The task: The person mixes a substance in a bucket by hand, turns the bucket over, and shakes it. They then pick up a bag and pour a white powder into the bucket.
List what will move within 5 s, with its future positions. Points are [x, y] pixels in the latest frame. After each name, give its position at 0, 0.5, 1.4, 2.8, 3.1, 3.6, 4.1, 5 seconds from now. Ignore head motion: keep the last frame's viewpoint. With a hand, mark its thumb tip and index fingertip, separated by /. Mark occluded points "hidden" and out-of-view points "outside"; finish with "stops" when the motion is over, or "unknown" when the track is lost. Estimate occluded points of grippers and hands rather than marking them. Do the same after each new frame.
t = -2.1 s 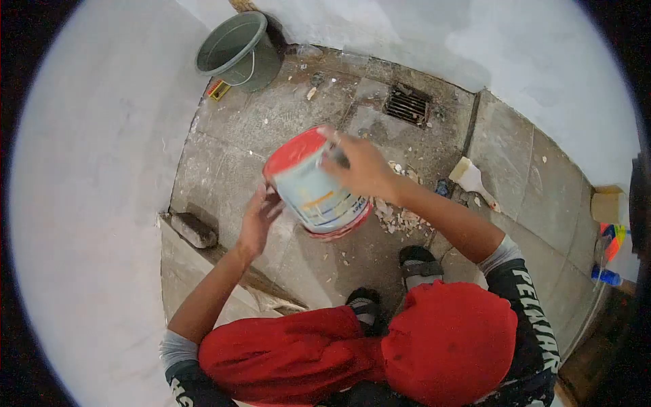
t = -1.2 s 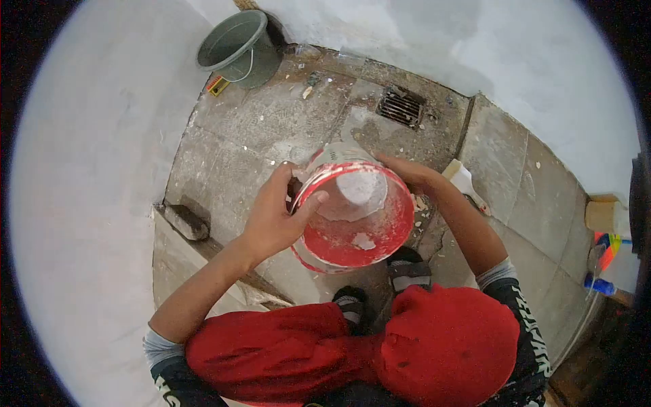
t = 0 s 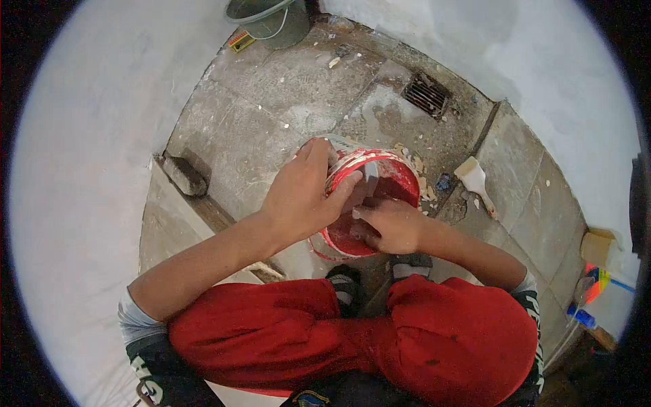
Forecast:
red plastic paint bucket with white label: [365, 199] [360, 187] [356, 189] [359, 193] [358, 194] [363, 197] stops
left hand: [354, 177]/[331, 153] [353, 172]/[328, 138] [346, 167]/[323, 144] [341, 166]/[316, 154] [346, 171]/[324, 146] [351, 175]/[329, 162] [345, 171]/[324, 158] [344, 173]/[326, 155]
right hand: [369, 233]/[358, 211] [370, 221]/[358, 203] [367, 222]/[357, 202] [368, 220]/[367, 207] [366, 219]/[362, 202] [371, 229]/[358, 195] [369, 217]/[354, 201] [366, 228]/[358, 206]

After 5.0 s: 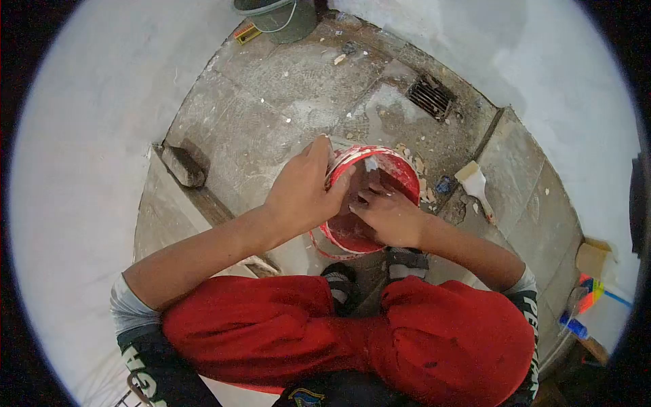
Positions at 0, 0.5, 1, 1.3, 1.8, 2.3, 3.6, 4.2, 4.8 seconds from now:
red plastic paint bucket with white label: [364, 196] [359, 180] [355, 186] [356, 185] [363, 192] [359, 187] [353, 194] [359, 210] [357, 212]
left hand: [347, 171]/[329, 152] [352, 174]/[331, 154] [347, 172]/[326, 156] [352, 174]/[331, 157] [348, 172]/[331, 151] [349, 170]/[328, 150] [342, 181]/[326, 163] [353, 192]/[345, 165] [355, 193]/[345, 165]
right hand: [365, 227]/[358, 204] [369, 213]/[353, 191] [370, 219]/[354, 194] [363, 216]/[353, 192] [370, 219]/[354, 193] [365, 212]/[352, 187] [372, 245]/[356, 221] [361, 262]/[345, 236] [362, 262]/[352, 240]

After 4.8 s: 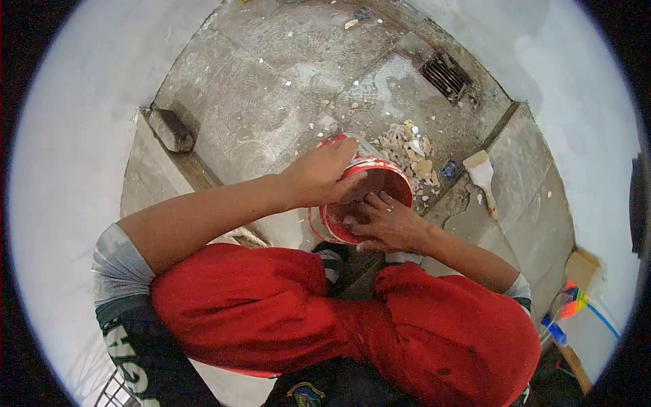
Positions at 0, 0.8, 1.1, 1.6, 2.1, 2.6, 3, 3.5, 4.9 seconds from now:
left hand: [363, 173]/[353, 140] [366, 174]/[356, 152] [365, 178]/[355, 148] [363, 182]/[354, 155] [369, 182]/[358, 154] [365, 179]/[355, 152] [358, 174]/[350, 154] [357, 174]/[349, 155] [356, 167]/[342, 151]
right hand: [360, 246]/[351, 221] [357, 246]/[342, 201] [353, 248]/[339, 200] [357, 250]/[339, 206] [356, 249]/[338, 208] [356, 249]/[347, 210] [357, 245]/[349, 205] [358, 247]/[352, 194] [348, 248]/[348, 201]

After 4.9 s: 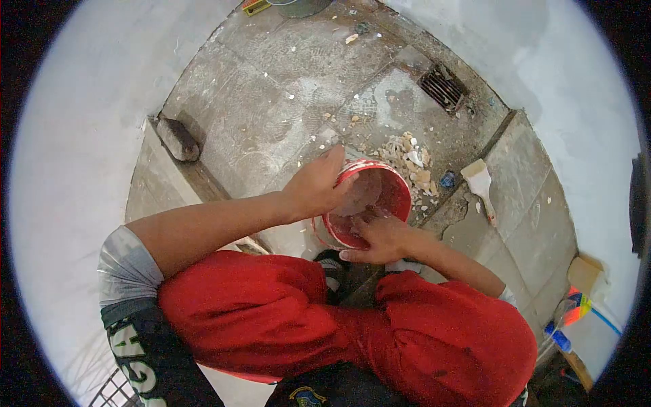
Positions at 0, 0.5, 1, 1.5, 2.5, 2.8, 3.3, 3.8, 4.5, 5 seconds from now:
left hand: [353, 176]/[340, 161] [354, 172]/[338, 155] [350, 170]/[334, 156] [350, 167]/[332, 154] [351, 165]/[331, 154] [347, 167]/[327, 156] [343, 167]/[322, 159] [352, 169]/[329, 156] stops
right hand: [346, 254]/[347, 210] [346, 227]/[365, 189] [346, 220]/[365, 178] [350, 220]/[366, 184] [360, 207]/[365, 187] [352, 219]/[361, 194] [355, 216]/[362, 187] [347, 223]/[362, 181] [345, 210]/[361, 179] [350, 209]/[371, 178]

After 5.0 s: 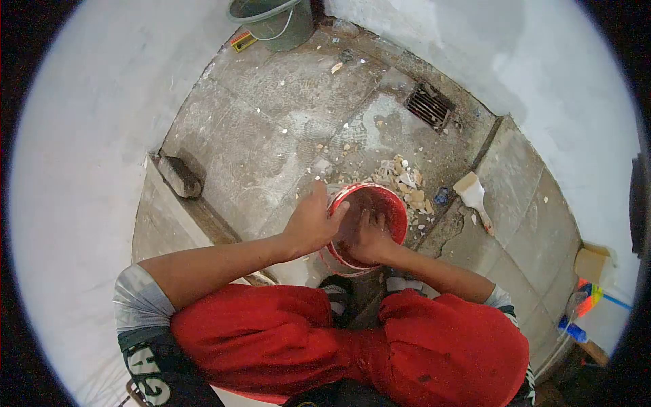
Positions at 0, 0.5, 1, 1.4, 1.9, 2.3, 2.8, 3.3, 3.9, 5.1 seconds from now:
red plastic paint bucket with white label: [365, 226] [365, 226] [364, 226] [347, 209] [347, 211] [356, 217] [363, 217] [362, 217] [363, 220] [344, 230]
left hand: [344, 204]/[323, 187] [343, 203]/[323, 193] [344, 202]/[324, 191] [326, 182]/[308, 186] [323, 185]/[306, 190] [334, 195]/[313, 198] [339, 199]/[319, 195] [338, 199]/[317, 194] [340, 200]/[319, 196] [311, 217]/[300, 210]
right hand: [348, 235]/[366, 204] [343, 226]/[344, 206] [364, 244]/[367, 230] [383, 206]/[380, 197] [356, 218]/[350, 207] [352, 211]/[343, 194] [364, 214]/[369, 215] [354, 212]/[353, 210] [359, 214]/[353, 201] [351, 249]/[350, 245]

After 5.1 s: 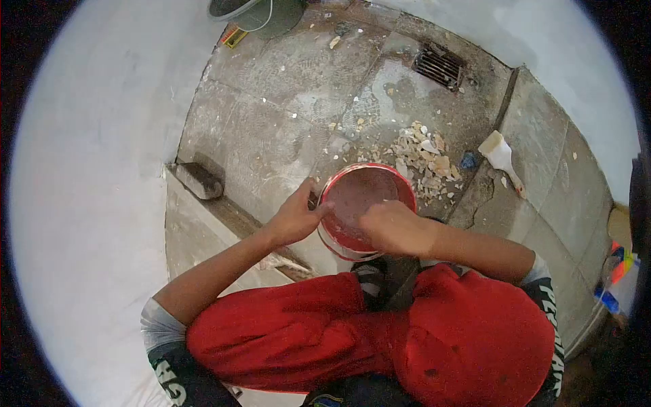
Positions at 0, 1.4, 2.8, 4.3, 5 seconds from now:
red plastic paint bucket with white label: [366, 210] [380, 214] [381, 212] stops
left hand: [330, 200]/[317, 195] [345, 209]/[340, 197] [347, 205]/[340, 195] [344, 202]/[333, 194] [344, 202]/[335, 194]
right hand: [375, 229]/[375, 224] [365, 222]/[354, 212] [344, 194]/[334, 198] [361, 221]/[360, 211] [345, 216]/[343, 212]

